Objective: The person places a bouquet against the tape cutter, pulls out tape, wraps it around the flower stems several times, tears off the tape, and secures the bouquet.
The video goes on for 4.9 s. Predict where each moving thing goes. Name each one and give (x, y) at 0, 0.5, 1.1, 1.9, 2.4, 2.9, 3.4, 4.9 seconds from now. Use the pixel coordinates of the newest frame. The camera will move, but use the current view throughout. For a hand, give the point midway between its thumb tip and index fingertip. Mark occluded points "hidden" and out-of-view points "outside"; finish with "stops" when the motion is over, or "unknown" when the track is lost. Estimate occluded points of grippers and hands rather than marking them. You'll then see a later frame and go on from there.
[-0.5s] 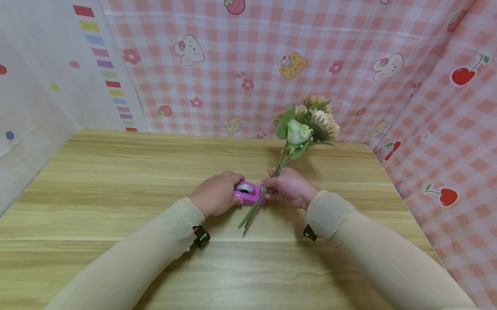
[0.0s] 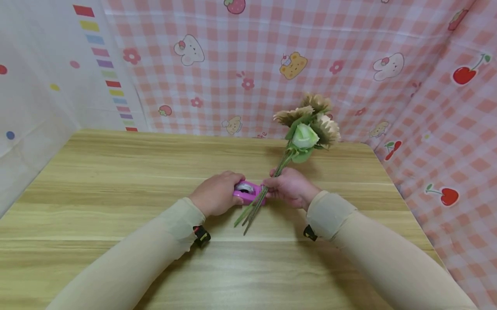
artificial flower bouquet: (291, 152) (294, 154) (299, 153) (303, 155) stops

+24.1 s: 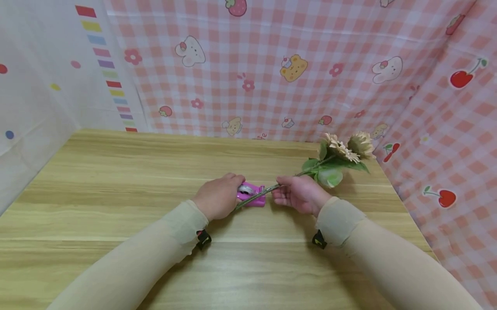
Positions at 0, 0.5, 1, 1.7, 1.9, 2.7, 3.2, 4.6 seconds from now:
artificial flower bouquet: (317, 167) (318, 168) (319, 166) (311, 168) (312, 163) (308, 160) (307, 165) (316, 163)

